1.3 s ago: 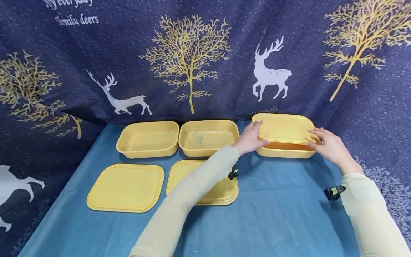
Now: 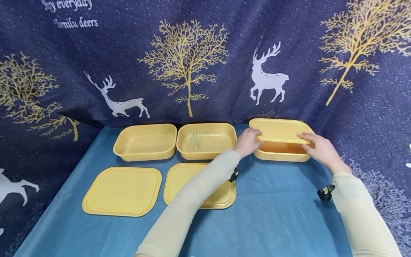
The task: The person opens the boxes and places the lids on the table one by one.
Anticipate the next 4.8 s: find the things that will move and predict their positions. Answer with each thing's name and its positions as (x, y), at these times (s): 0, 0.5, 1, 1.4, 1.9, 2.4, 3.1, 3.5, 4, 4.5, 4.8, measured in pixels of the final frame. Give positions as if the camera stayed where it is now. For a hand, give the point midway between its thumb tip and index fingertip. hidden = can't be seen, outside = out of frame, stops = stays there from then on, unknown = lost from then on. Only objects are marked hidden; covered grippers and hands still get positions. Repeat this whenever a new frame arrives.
yellow plastic lid: (282, 131) (282, 127) (285, 128) (286, 125) (291, 119) (297, 114) (304, 127) (301, 141) (294, 159) (287, 174) (285, 178)
left hand: (263, 137) (264, 129) (263, 126) (264, 124) (266, 119) (268, 114) (270, 113) (267, 123) (263, 140) (258, 155) (256, 159)
right hand: (300, 140) (306, 134) (308, 132) (309, 128) (314, 120) (324, 113) (344, 113) (343, 119) (328, 139) (313, 152) (310, 156)

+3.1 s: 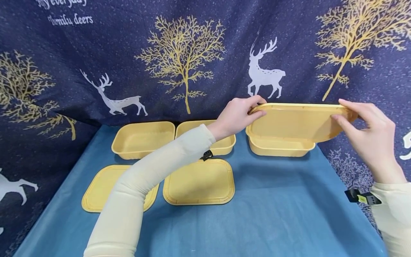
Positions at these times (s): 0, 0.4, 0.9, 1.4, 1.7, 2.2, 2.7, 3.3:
yellow plastic lid: (300, 122) (297, 136) (291, 154) (284, 169) (282, 173) (280, 179) (276, 181) (276, 181)
left hand: (267, 109) (264, 119) (260, 135) (255, 150) (254, 154) (252, 159) (248, 164) (245, 167)
right hand: (339, 108) (338, 114) (324, 133) (310, 147) (307, 151) (301, 155) (293, 159) (290, 161)

